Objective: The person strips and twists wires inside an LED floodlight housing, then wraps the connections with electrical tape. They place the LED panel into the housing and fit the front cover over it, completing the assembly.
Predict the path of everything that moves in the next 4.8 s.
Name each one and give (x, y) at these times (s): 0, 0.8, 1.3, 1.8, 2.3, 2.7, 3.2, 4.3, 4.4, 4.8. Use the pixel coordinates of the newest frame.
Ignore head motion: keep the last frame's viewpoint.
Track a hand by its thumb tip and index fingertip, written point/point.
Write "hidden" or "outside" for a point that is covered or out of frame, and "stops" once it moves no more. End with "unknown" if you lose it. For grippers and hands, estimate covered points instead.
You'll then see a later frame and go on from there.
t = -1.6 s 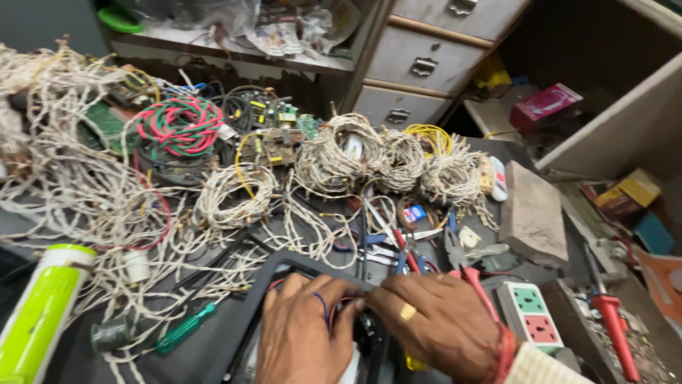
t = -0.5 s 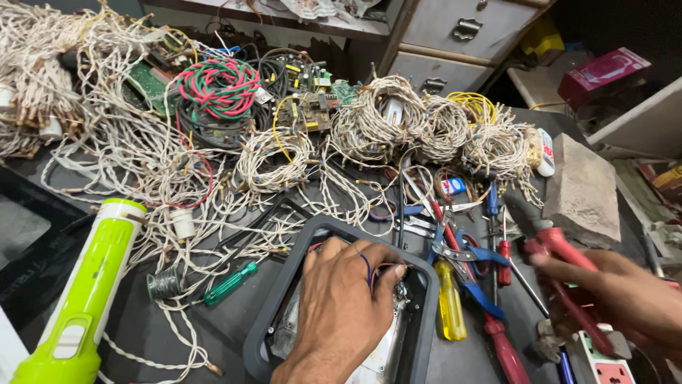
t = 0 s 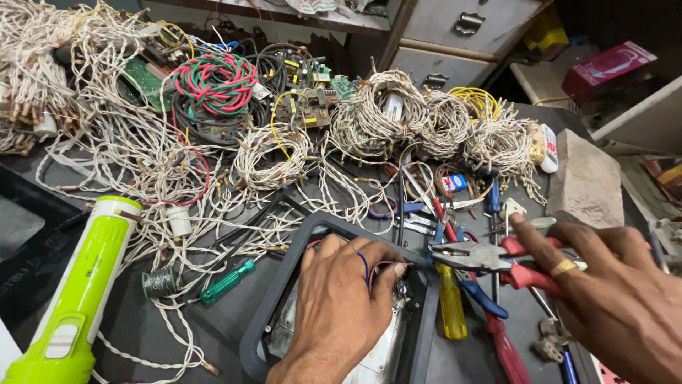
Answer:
red-handled pliers: (509, 259) (489, 273) (497, 260) (486, 268) (486, 283) (486, 279) (483, 272) stops
right hand: (525, 283)/(514, 223) (517, 297)/(497, 243) (518, 282)/(501, 225) (501, 294)/(485, 228) (503, 300)/(496, 265) (520, 307)/(501, 245) (501, 296)/(490, 235) (519, 309)/(494, 231) (517, 310)/(492, 230) (510, 298)/(490, 223)

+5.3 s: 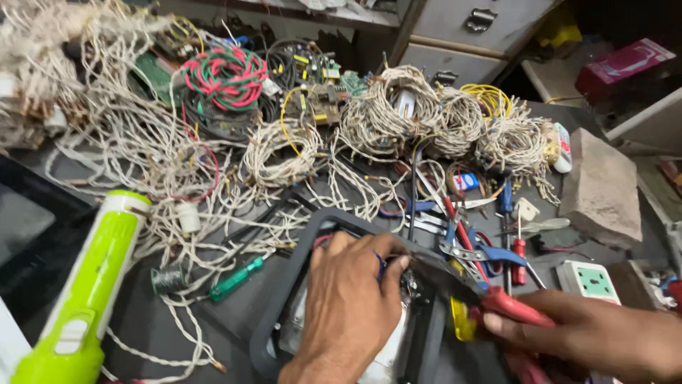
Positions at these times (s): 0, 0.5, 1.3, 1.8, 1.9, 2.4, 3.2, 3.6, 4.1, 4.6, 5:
red-handled pliers: (487, 298) (496, 279) (516, 274) (495, 255) stops
thin blue and red floodlight wires: (384, 265) (383, 260) (374, 261) (362, 245) (360, 241) (399, 244) (411, 269) (408, 273) stops
left hand: (403, 262)/(401, 249) (405, 259)/(403, 251) (407, 257)/(405, 249) (385, 265)/(385, 268) (371, 250)/(373, 263) (411, 253)/(411, 239) (399, 277)/(408, 260) (399, 280)/(400, 264) (401, 284)/(405, 264) (400, 288)/(404, 265) (400, 278)/(400, 264)
right hand: (506, 323)/(516, 328) (512, 309)/(517, 241) (525, 305)/(539, 308) (472, 281)/(488, 266) (427, 308)/(443, 269) (408, 280)/(405, 262) (430, 288)/(435, 271) (429, 284)/(434, 262) (428, 284)/(429, 266) (425, 282)/(429, 267) (429, 291)/(424, 284)

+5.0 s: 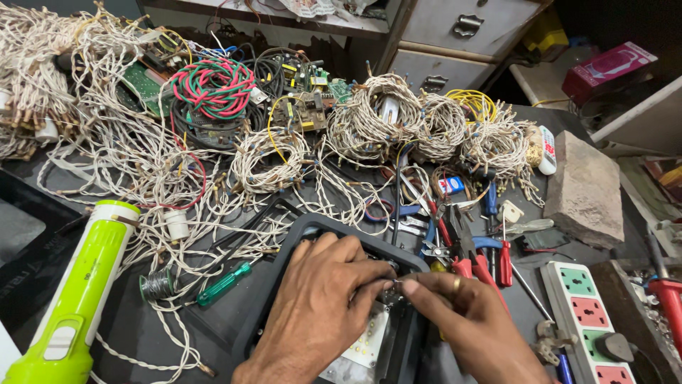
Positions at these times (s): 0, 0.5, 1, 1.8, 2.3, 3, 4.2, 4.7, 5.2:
right hand: (417, 296)/(412, 289) (411, 294)/(407, 273) (417, 286)/(421, 271) (409, 281)/(409, 287) (407, 291)/(407, 275) (430, 310)/(402, 275) (417, 294)/(416, 273) (413, 278)/(409, 282) (413, 288)/(411, 280)

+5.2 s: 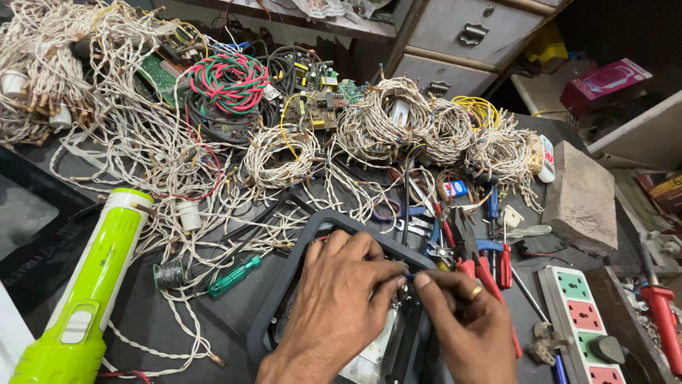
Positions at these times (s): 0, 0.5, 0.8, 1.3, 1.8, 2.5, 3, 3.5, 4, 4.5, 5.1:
red-handled pliers: (473, 261) (473, 261) (473, 261) (473, 261) (533, 251) (586, 245) stops
black electrical tape roll: hidden hidden hidden hidden hidden hidden hidden (445, 189) (474, 168) (488, 202) (488, 202)
thin blue and red floodlight wires: (407, 277) (405, 285) (412, 283) (403, 284) (397, 284) (390, 272) (385, 287) (380, 284) (385, 277) (382, 282) (401, 279)
left hand: (399, 286)/(401, 273) (399, 288)/(401, 276) (399, 294)/(407, 276) (401, 289)/(397, 278) (399, 293)/(395, 277) (395, 280)/(382, 276) (403, 289)/(397, 272) (396, 298)/(389, 249) (399, 284)/(396, 265) (407, 290)/(407, 264) (395, 281)/(395, 267)
right hand: (423, 286)/(421, 279) (424, 296)/(419, 285) (419, 288)/(420, 280) (494, 270)/(512, 261) (506, 275)/(522, 253) (482, 245)/(483, 232) (426, 200)/(428, 185) (431, 203)/(427, 192) (476, 180)/(460, 184) (482, 257)/(490, 244) (413, 291)/(420, 273)

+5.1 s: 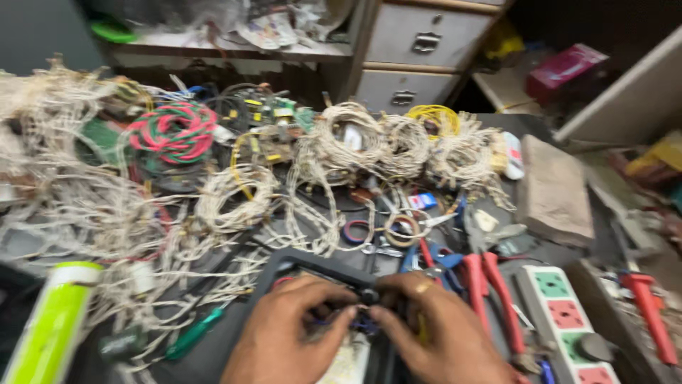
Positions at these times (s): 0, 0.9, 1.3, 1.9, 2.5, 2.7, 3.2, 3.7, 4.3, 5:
black electrical tape roll: (402, 229) (402, 229) (402, 229) (402, 229) (442, 235) (424, 266) (355, 291) (333, 325) (387, 321) (411, 331)
thin blue and red floodlight wires: (360, 309) (370, 295) (368, 299) (373, 295) (364, 302) (354, 303) (327, 310) stops
left hand: (350, 315)/(349, 299) (363, 309)/(366, 290) (359, 311)/(361, 297) (360, 314)/(363, 301) (369, 312)/(367, 295) (377, 301)/(357, 268) (357, 291)/(348, 260) (344, 285)/(345, 270) outside unknown
right hand: (375, 319)/(381, 298) (382, 301)/(378, 292) (384, 313)/(382, 297) (378, 301)/(380, 295) (447, 213)/(433, 229) (467, 261)/(436, 257) (414, 286)/(397, 278) (383, 322)/(396, 269) (391, 291)/(405, 238) (362, 278)/(381, 232)

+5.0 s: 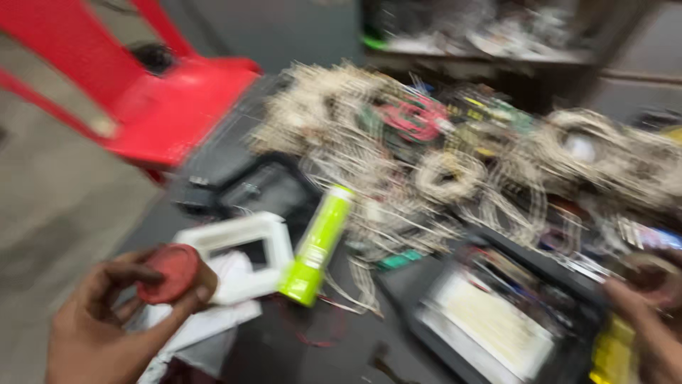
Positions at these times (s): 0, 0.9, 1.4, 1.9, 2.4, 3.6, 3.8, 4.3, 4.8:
black electrical tape roll: (644, 279) (596, 300) (616, 304) (596, 292) (608, 310) (671, 337) (653, 332) (630, 322) (619, 321)
thin blue and red floodlight wires: (511, 288) (511, 288) (511, 288) hidden hidden (569, 308) (578, 310) (580, 303) (572, 301)
right hand: (574, 272)/(611, 240) (582, 310)/(617, 284) (587, 322)/(614, 311) (570, 319)/(592, 305) (590, 341)/(610, 334) (624, 319)/(633, 320) (611, 316)/(625, 315) (590, 308)/(604, 304) (584, 311)/(597, 306)

